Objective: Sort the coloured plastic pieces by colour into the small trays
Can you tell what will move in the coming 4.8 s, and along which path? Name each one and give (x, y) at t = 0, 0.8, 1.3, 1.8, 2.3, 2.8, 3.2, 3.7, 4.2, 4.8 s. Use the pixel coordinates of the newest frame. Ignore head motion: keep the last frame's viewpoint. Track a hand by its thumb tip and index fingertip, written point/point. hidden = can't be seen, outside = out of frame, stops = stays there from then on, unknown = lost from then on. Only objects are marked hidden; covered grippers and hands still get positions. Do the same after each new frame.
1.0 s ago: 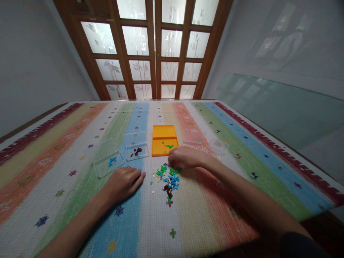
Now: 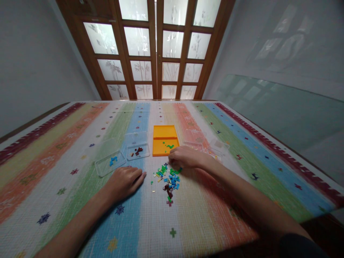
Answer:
small green plastic pieces: hidden hidden (173, 157) (172, 149) (169, 147) stops
right hand: (175, 164)/(174, 167) (175, 162)/(175, 165) (176, 159)/(176, 163) (174, 151)/(172, 155) (176, 149)/(169, 150) (177, 156)/(171, 157) (178, 175)/(171, 173) (180, 175)/(177, 176) (178, 173)/(172, 173) (177, 174)/(176, 176)

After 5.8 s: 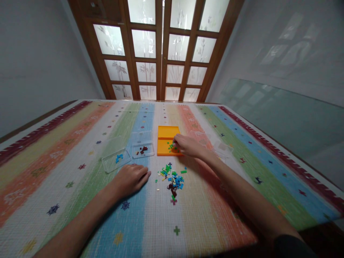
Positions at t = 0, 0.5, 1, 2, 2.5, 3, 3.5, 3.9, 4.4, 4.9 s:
tiny beige plastic piece: hidden hidden hidden hidden hidden hidden hidden (173, 179) (185, 160) (200, 146)
right hand: (176, 145)/(174, 146) (176, 147)/(173, 149) (181, 148)/(174, 150) (186, 177)/(183, 180) (173, 185)/(172, 183) (175, 185)/(172, 184) (176, 184)/(172, 187) (177, 179)/(172, 182) (187, 161)/(183, 160) (200, 148)/(198, 145)

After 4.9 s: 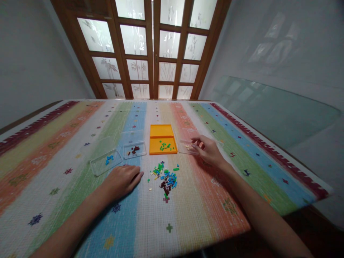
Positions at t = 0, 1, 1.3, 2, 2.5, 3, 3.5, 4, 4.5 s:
right hand: (192, 145)/(190, 142) (196, 144)/(192, 144) (200, 145)/(199, 150) (169, 165)/(168, 169) (167, 162)/(163, 162) (167, 166)/(165, 169) (166, 169)/(164, 172) (166, 167)/(167, 171) (166, 166)/(167, 169)

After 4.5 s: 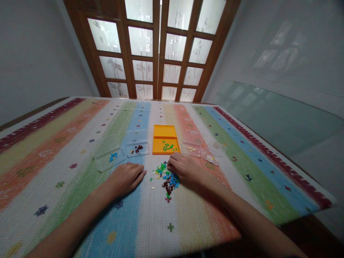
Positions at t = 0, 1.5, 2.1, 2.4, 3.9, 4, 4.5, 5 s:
tiny pale plastic piece: (168, 167) (175, 155) (192, 147) (191, 147) hidden hidden hidden hidden
right hand: (169, 166)/(170, 169) (177, 156)/(177, 159) (194, 148)/(194, 149) (194, 149)/(191, 149) (165, 176)/(163, 176) (165, 176)/(163, 177) (162, 178)/(161, 179) (159, 182)/(159, 179)

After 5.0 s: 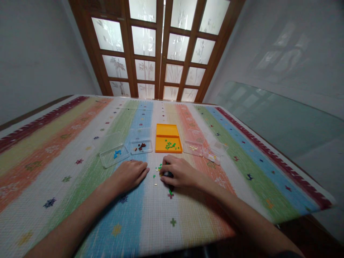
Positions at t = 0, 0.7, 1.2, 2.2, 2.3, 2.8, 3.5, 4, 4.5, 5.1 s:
left hand: (148, 170)/(142, 175) (149, 170)/(142, 175) (148, 170)/(142, 176) (148, 170)/(142, 175) (148, 169)/(142, 175) (148, 170)/(142, 176) (148, 170)/(142, 175) (150, 171)/(146, 175) (156, 177)/(160, 177) (154, 175)/(155, 179)

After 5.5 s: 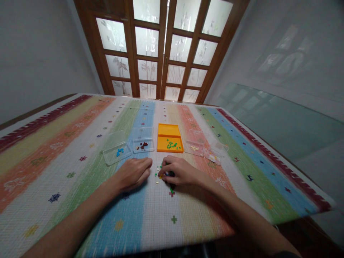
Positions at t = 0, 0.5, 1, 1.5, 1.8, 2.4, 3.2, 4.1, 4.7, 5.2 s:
left hand: (148, 169)/(147, 172) (150, 166)/(148, 167) (148, 165)/(149, 164) (148, 167)/(148, 168) (148, 166)/(148, 167) (149, 167)/(148, 169) (150, 166)/(152, 166) (156, 170)/(158, 170) (179, 181)/(179, 177) (175, 174)/(175, 173)
right hand: (164, 179)/(159, 178) (161, 176)/(161, 176) (160, 179)/(157, 178) (158, 183)/(158, 184) (157, 181)/(157, 182) (206, 149)/(204, 151) (215, 154)/(210, 155) (186, 163)/(188, 168) (188, 165)/(187, 168) (188, 167)/(187, 169)

